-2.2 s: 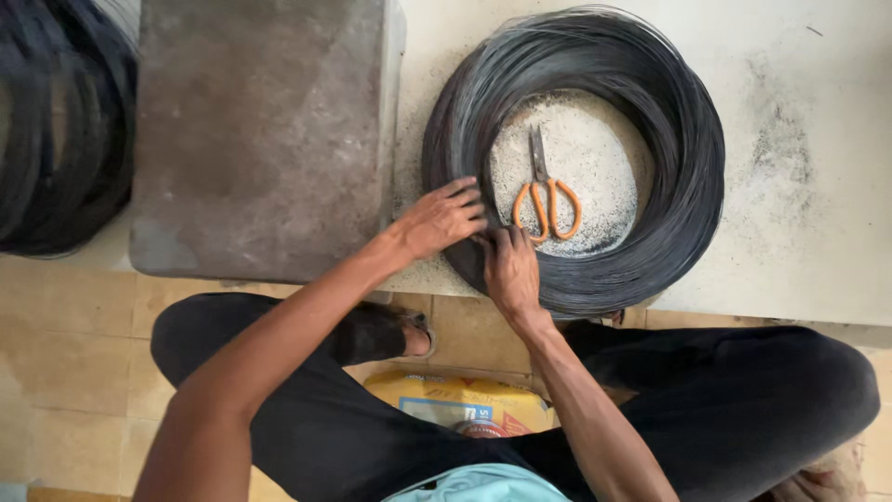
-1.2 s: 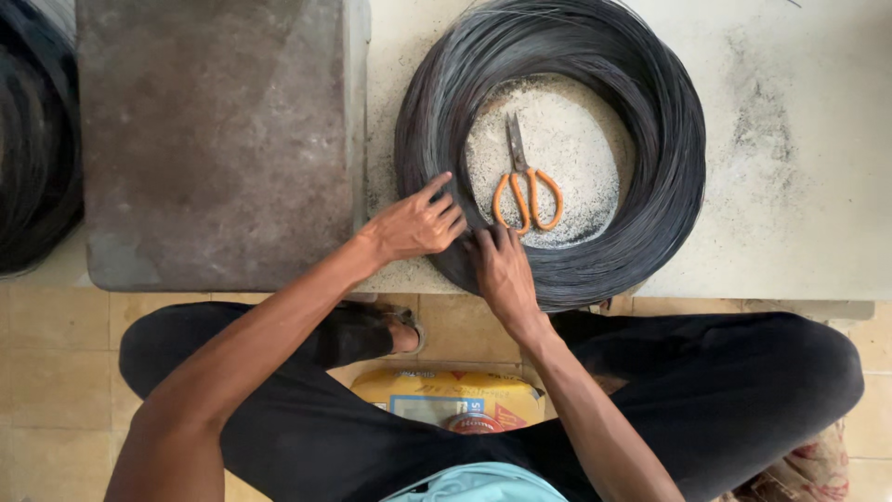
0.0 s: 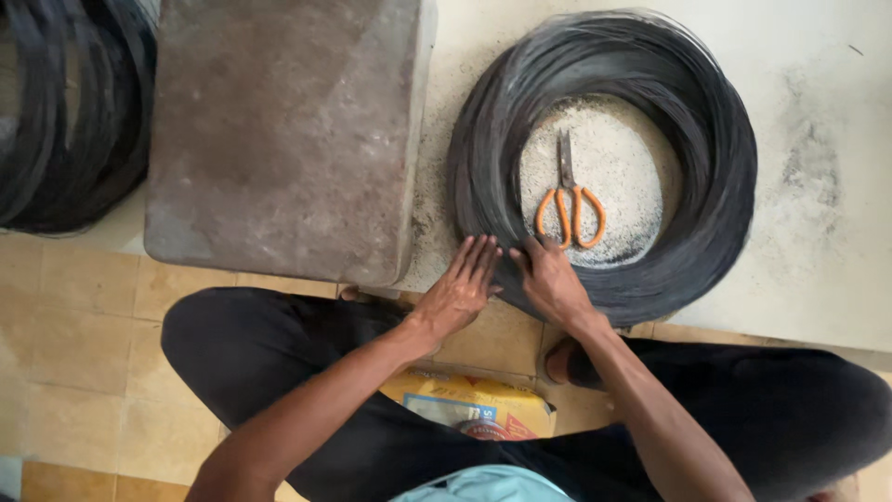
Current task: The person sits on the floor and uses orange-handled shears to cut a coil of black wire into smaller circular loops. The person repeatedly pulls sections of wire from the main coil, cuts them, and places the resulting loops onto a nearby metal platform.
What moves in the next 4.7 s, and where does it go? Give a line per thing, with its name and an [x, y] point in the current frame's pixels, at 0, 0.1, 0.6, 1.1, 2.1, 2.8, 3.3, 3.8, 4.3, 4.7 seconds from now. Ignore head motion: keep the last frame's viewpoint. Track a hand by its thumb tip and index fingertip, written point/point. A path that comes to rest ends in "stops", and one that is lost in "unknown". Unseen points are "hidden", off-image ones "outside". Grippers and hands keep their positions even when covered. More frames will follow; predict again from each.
left hand: [503, 290]/[500, 252] [503, 291]/[500, 253] [505, 258]/[498, 231] [511, 248]/[518, 206] [516, 249]/[534, 210] [519, 248]/[531, 212] [528, 236]/[544, 202] [525, 237]/[541, 201] [520, 227]/[532, 197] [517, 240]/[526, 202]
right hand: [509, 253]/[521, 256] [509, 252]/[519, 253] [512, 256]/[522, 262] [507, 242]/[519, 261] [512, 245]/[517, 261] [514, 245]/[517, 259] [509, 233]/[512, 249] [515, 239]/[518, 252] [566, 273]/[576, 258] [598, 208]/[604, 235]

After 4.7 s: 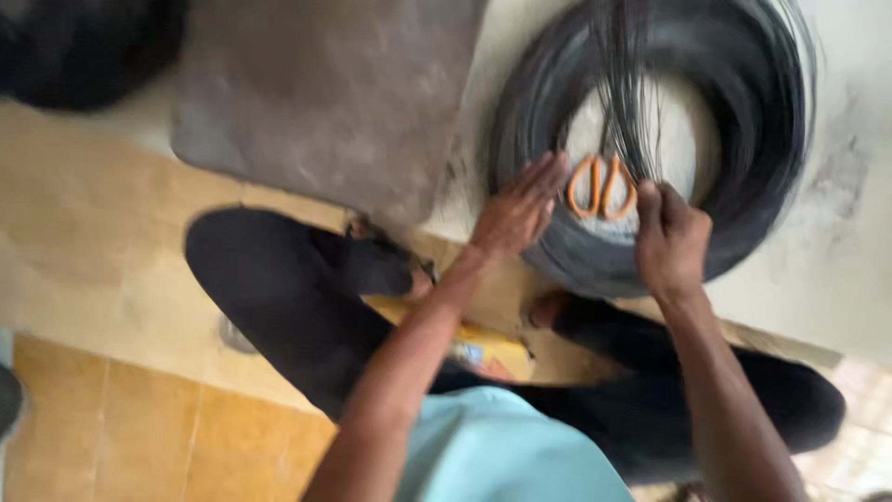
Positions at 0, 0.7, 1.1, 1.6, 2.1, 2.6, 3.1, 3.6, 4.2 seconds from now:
thin loop of black wire: [711, 91] [709, 112] [714, 128] [695, 128] [698, 143] [701, 158] [703, 174] [693, 156] [723, 158]
left hand: [553, 203]/[571, 166] [574, 235]/[594, 198] [597, 262]/[591, 235] [592, 246]/[605, 225] [607, 260]/[613, 250] [576, 262]/[588, 249] [632, 255]/[621, 239] [612, 277]/[616, 261] [665, 256]/[655, 242]
right hand: [644, 186]/[641, 213] [610, 206]/[612, 228] [611, 226]/[618, 230] [618, 254]/[631, 223] [596, 262]/[604, 247] [601, 274]/[607, 265] [691, 307]/[649, 313] [745, 240]/[710, 245] [670, 268]/[663, 259]

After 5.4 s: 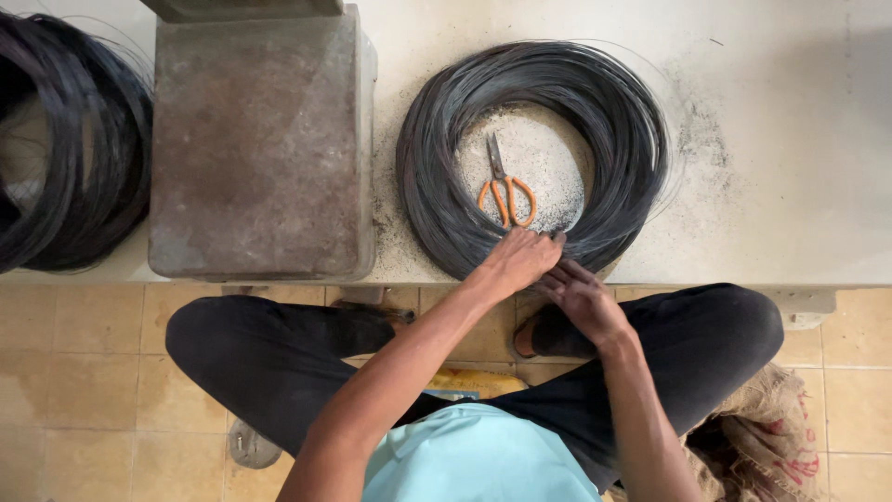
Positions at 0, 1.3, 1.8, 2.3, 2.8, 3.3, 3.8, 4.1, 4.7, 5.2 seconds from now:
orange-handled shears: [502, 185] [502, 185] [502, 185] [502, 185] [502, 185] [502, 185] [502, 185] [502, 185] [510, 193] [527, 273]
thin loop of black wire: [541, 156] [564, 131] [566, 138] [572, 130] [542, 164] [527, 172] [535, 156] hidden hidden hidden
left hand: [545, 254]/[556, 244] [576, 271]/[576, 244] [505, 115]/[418, 66] [455, 98]/[452, 77] [451, 126]/[448, 126] [422, 134]/[421, 130] [430, 125]/[423, 100] [496, 200]/[495, 185] [489, 232]/[493, 232] [486, 220]/[484, 213]
right hand: [560, 293]/[550, 257] [667, 164]/[646, 193] [671, 215]/[644, 244] [691, 173]/[664, 204] [636, 184]/[638, 196] [593, 174]/[628, 153] [495, 225]/[494, 222] [498, 220]/[498, 213] [498, 212]/[521, 221] [549, 259]/[524, 262]

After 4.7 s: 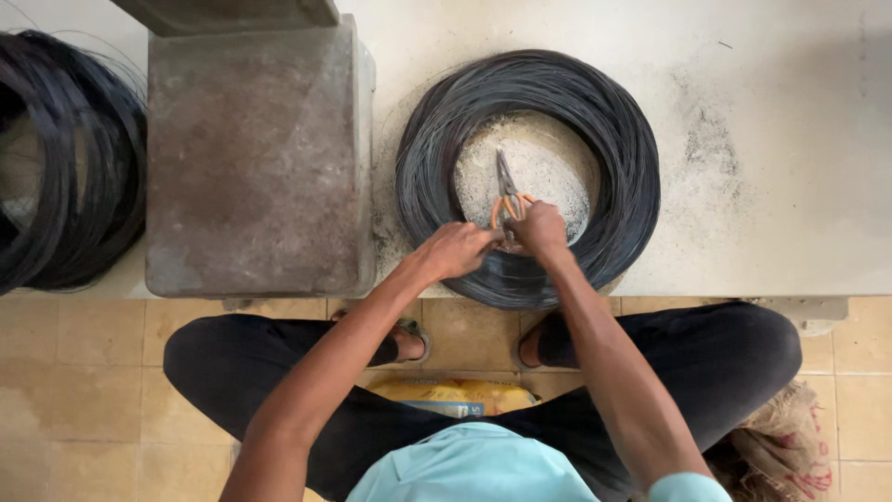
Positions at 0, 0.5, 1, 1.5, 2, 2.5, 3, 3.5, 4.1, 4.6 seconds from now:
orange-handled shears: [511, 202] [530, 290] [512, 265] [522, 244] [507, 196] stops
thin loop of black wire: hidden hidden hidden hidden hidden hidden [536, 186] [533, 209] [494, 167] [435, 164]
left hand: [491, 246]/[495, 246] [488, 233]/[486, 226] [476, 246]/[487, 239] [481, 239]/[487, 237] [488, 246]/[486, 245] [485, 252]/[486, 246] [448, 182]/[425, 148] [428, 162]/[408, 142] [332, 135]/[320, 128] [267, 138]/[251, 130]
right hand: [500, 223]/[523, 231] [552, 277]/[527, 281] [498, 259]/[499, 275] [499, 250]/[510, 280] [607, 239]/[627, 265] [587, 249]/[622, 250] [611, 259]/[645, 247] [629, 279]/[660, 268] [648, 217]/[655, 181] [575, 209]/[594, 160]

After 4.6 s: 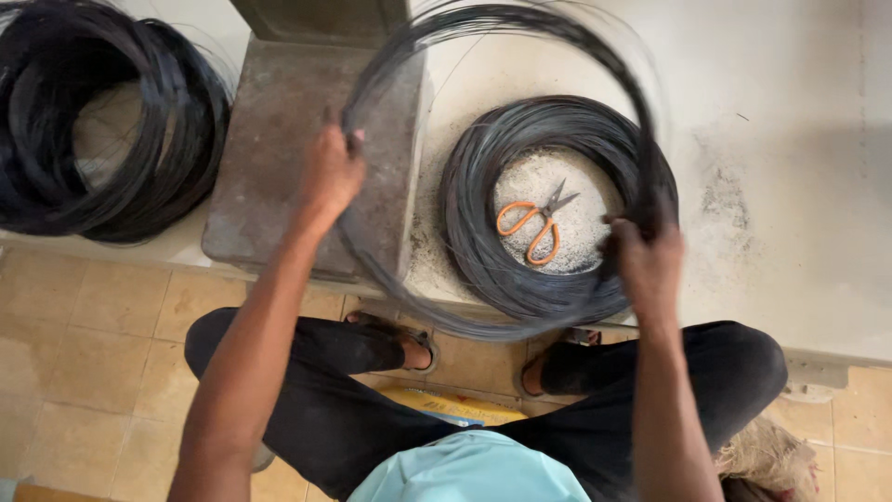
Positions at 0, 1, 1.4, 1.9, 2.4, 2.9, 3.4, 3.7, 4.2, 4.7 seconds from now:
orange-handled shears: [539, 220] [539, 220] [539, 220] [539, 220] [539, 220] [539, 220] [541, 219] [563, 212] [544, 303] [483, 293]
thin loop of black wire: [496, 170] [335, 164] [297, 151] [289, 157] stops
left hand: [355, 129]/[339, 122] [436, 245]/[413, 193] [388, 225]/[379, 194] [400, 217]/[387, 179] [465, 202]/[472, 212] [431, 218]/[440, 228] [433, 213]/[442, 225] [452, 243]/[454, 223] [476, 244]/[475, 236] [477, 245]/[469, 242]
right hand: [615, 224]/[636, 184] [435, 170]/[436, 173] [443, 244]/[447, 240] [467, 251]/[464, 248] [522, 240]/[518, 253] [550, 215]/[557, 229] [535, 217]/[548, 227] [557, 213]/[571, 232] [520, 326]/[516, 315] [449, 337]/[454, 302]

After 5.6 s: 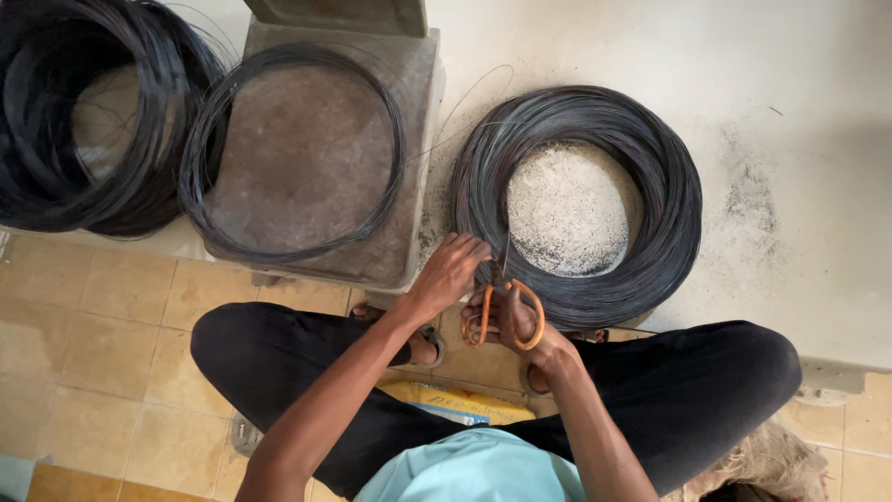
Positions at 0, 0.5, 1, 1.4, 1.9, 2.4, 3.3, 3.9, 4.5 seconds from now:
orange-handled shears: [502, 296] [503, 298] [498, 296] [520, 282] [579, 223] [575, 229] stops
thin loop of black wire: [293, 153] [293, 153] [293, 153] [293, 153] [293, 153] [293, 153] [289, 161] [334, 189] [393, 195]
left hand: [474, 263]/[486, 259] [474, 264]/[485, 261] [473, 272]/[485, 263] [464, 268]/[481, 261] [487, 282]/[492, 279] [476, 258]/[476, 255] [392, 201]/[384, 190] [427, 274]/[421, 261] [465, 301]/[463, 290]
right hand: [523, 279]/[473, 301] [508, 283]/[477, 305] [495, 287]/[476, 301] [504, 271]/[504, 298] [556, 220]/[576, 209] [486, 259]/[479, 256] [432, 148]/[444, 151] [495, 82]/[495, 106] [475, 116]/[475, 141]

